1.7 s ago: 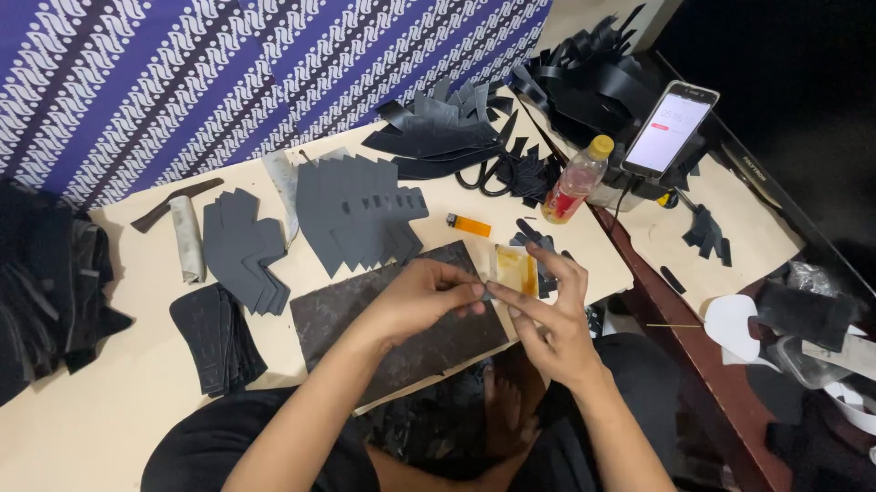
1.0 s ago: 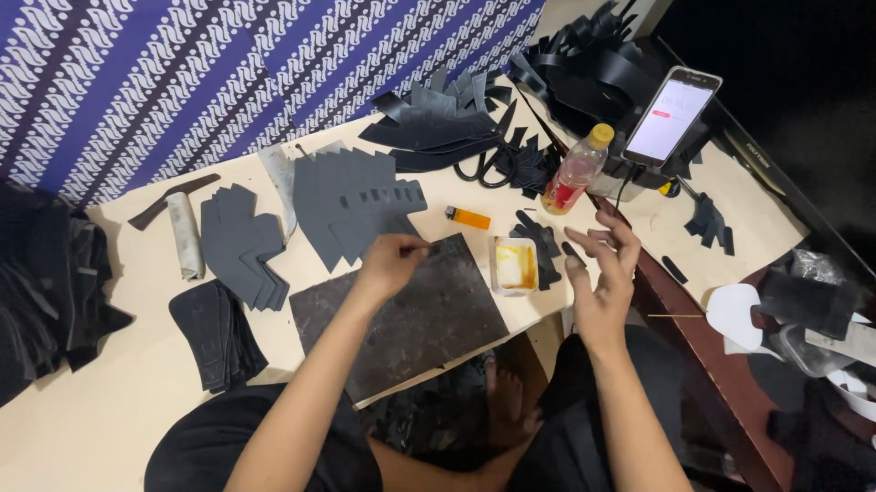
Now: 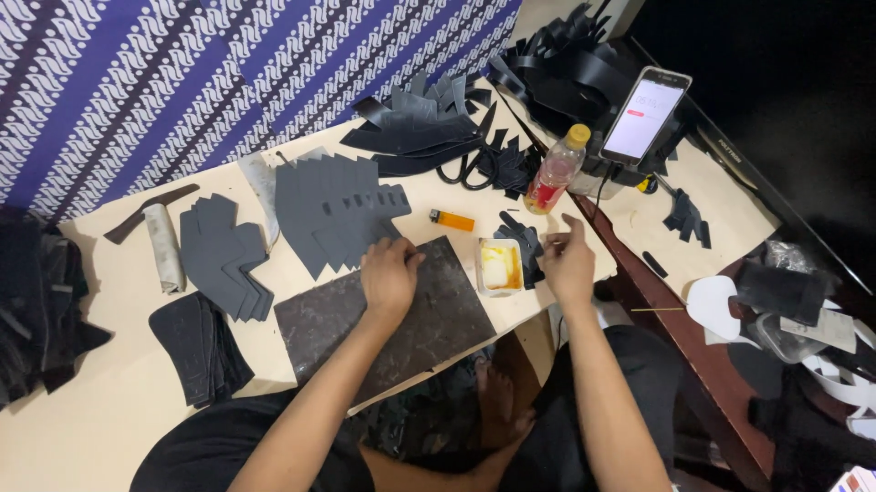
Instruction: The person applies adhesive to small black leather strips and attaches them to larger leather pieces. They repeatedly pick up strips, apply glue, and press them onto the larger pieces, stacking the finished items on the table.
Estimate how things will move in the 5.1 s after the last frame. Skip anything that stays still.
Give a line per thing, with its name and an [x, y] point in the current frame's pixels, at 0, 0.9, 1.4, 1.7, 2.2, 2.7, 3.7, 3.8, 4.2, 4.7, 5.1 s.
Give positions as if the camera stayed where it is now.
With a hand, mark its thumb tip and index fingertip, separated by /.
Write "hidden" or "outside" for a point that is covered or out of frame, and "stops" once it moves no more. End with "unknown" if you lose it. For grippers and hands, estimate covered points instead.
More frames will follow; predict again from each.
small black leather strip: hidden [519, 238] [473, 281] [471, 283] [463, 281] [465, 287] [429, 256] [407, 249] [412, 256] [415, 257] hidden
left hand: [422, 255]/[414, 257] [444, 251]/[433, 227] [459, 287]/[460, 275] [468, 294]/[468, 282] [459, 289]/[462, 285] [460, 291]/[461, 289] [422, 258]/[426, 255] [400, 252]/[404, 244] [408, 259]/[407, 258] [413, 261]/[409, 259] [405, 246]/[401, 247]
right hand: [549, 250]/[564, 216] [521, 249]/[562, 206] [490, 293]/[518, 233] [483, 290]/[506, 242] [485, 298]/[467, 277] [497, 289]/[473, 272] [570, 278]/[557, 280] [596, 254]/[603, 237] [568, 241]/[579, 217] [567, 239]/[577, 216] [538, 256]/[556, 230]

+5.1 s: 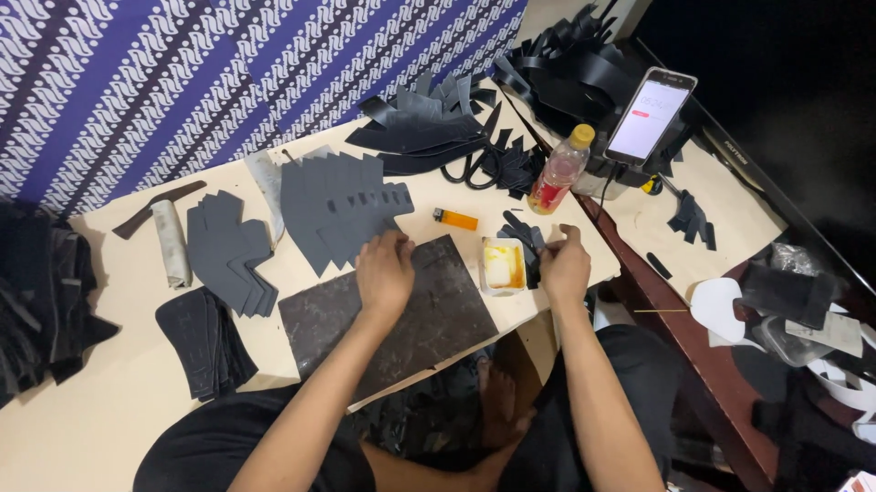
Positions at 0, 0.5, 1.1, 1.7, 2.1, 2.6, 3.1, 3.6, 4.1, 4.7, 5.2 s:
small black leather strip: hidden [539, 218] [474, 279] [457, 273] [458, 275] [456, 275] [460, 273] [405, 248] [413, 262] hidden hidden
left hand: [410, 244]/[406, 245] [437, 243]/[422, 220] [471, 284]/[472, 273] [455, 278]/[456, 279] [452, 274]/[455, 276] [452, 271]/[455, 274] [451, 272]/[458, 270] [397, 254]/[399, 244] [408, 266]/[408, 266] [401, 256]/[397, 260] [388, 240]/[390, 240]
right hand: [543, 255]/[562, 229] [556, 240]/[584, 195] [490, 286]/[509, 241] [484, 287]/[468, 273] [486, 284]/[459, 267] [491, 275]/[462, 273] [503, 271]/[463, 258] [557, 259]/[540, 239] [569, 242]/[566, 227] [544, 247]/[552, 225] [539, 249]/[556, 226]

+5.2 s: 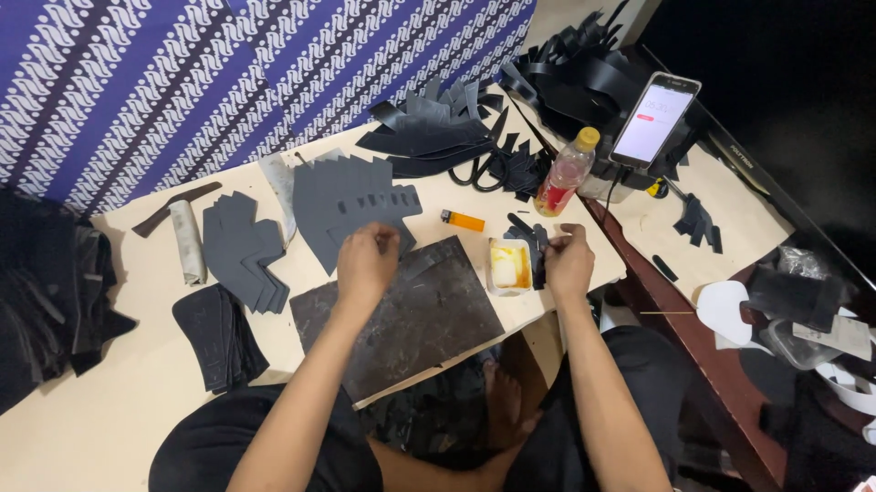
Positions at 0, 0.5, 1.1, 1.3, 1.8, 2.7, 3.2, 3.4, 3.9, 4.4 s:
small black leather strip: [550, 246] [488, 265] [444, 249] [418, 235] [440, 257] [470, 292] [461, 286] [433, 260] [411, 263] [412, 270]
left hand: [396, 241]/[397, 241] [462, 258]/[472, 269] [436, 253]/[439, 246] [412, 238]/[414, 234] [438, 266]/[438, 262] [463, 296]/[466, 298] [456, 282]/[461, 283] [429, 270]/[431, 265] [411, 269]/[408, 265] [412, 274]/[404, 270]
right hand: [545, 252]/[561, 229] [513, 272]/[519, 246] [494, 280]/[508, 272] [499, 280]/[507, 272] [503, 302]/[532, 316] [500, 297]/[476, 281] [508, 302]/[473, 295] [551, 285]/[536, 268] [569, 253]/[575, 224] [577, 248]/[589, 219]

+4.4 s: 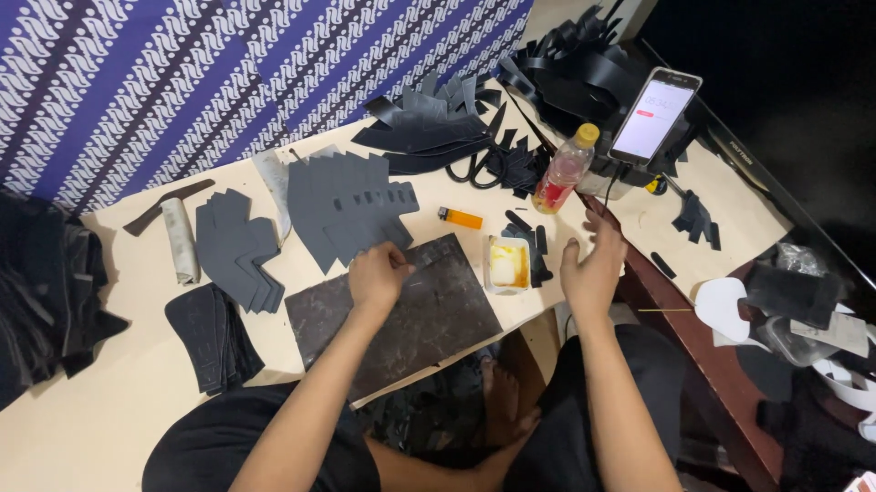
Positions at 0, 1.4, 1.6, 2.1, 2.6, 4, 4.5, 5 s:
small black leather strip: [541, 239] [554, 232] [549, 233] [547, 234] [534, 253] [461, 274] [464, 274] [442, 262]
left hand: [409, 271]/[401, 266] [371, 246]/[369, 230] [412, 256]/[412, 242] [393, 249]/[381, 235] [398, 243]/[392, 238] [454, 273]/[454, 270] [455, 277]/[459, 266] [433, 266]/[436, 254]
right hand: [575, 244]/[586, 214] [558, 244]/[593, 217] [552, 247]/[586, 220] [551, 248]/[585, 220] [532, 255]/[563, 223] [494, 290]/[473, 287] [512, 297]/[478, 280] [530, 270]/[506, 252]

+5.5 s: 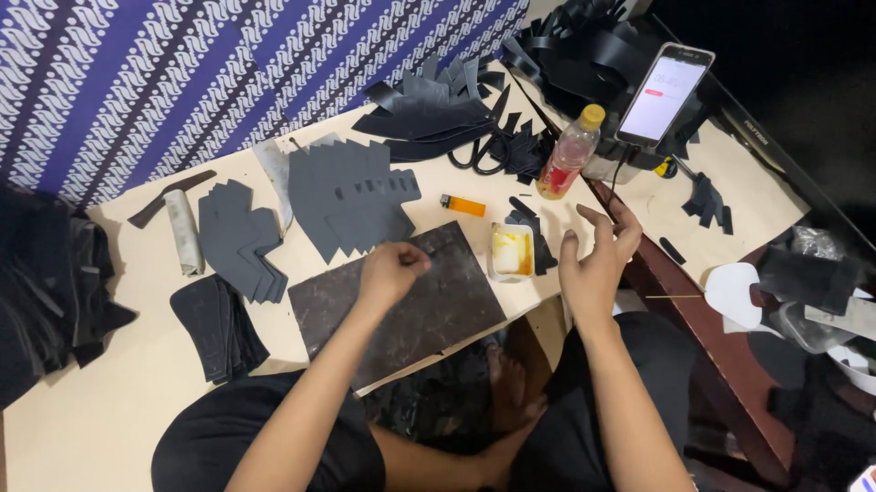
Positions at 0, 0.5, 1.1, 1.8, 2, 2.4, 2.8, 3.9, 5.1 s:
small black leather strip: hidden hidden [540, 215] [444, 245] [405, 220] [425, 238] [434, 252] [460, 282] [429, 245]
left hand: [426, 269]/[423, 263] [450, 258]/[441, 255] [414, 225]/[420, 220] [445, 260]/[441, 239] [406, 226]/[406, 224] [421, 244]/[420, 236] [432, 255]/[434, 251] [456, 288]/[454, 285] [428, 260]/[429, 254]
right hand: [572, 233]/[578, 210] [565, 235]/[567, 206] [535, 222]/[540, 203] [497, 254]/[513, 224] [493, 267]/[512, 242] [495, 270]/[505, 262] [494, 283]/[520, 303] [495, 289]/[467, 274] [534, 273]/[520, 261]

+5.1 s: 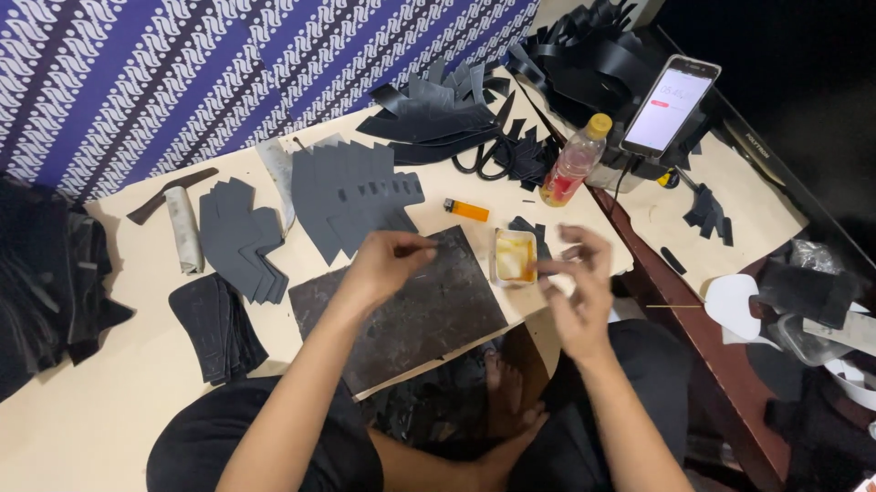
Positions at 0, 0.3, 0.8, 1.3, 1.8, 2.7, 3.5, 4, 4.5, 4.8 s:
small black leather strip: [435, 247] [455, 261] [445, 242] [431, 216] [449, 270] hidden hidden hidden hidden hidden
small black leather strip: hidden hidden hidden [556, 271] [572, 244] [570, 239] [552, 241] [530, 241] [510, 249] [486, 253]
left hand: [434, 263]/[436, 256] [451, 265]/[448, 263] [450, 262]/[441, 260] [425, 219]/[425, 228] [445, 266]/[445, 265] [461, 252]/[456, 260] [437, 255]/[457, 255] [458, 288]/[459, 256] [438, 249]/[450, 239] [454, 266]/[452, 244]
right hand: [543, 278]/[529, 266] [589, 234]/[587, 214] [563, 256]/[578, 227] [557, 280]/[573, 252] [579, 254]/[605, 223] [575, 250]/[604, 218] [555, 253]/[583, 217] [534, 253]/[556, 218] [516, 260]/[535, 230] [495, 262]/[514, 244]

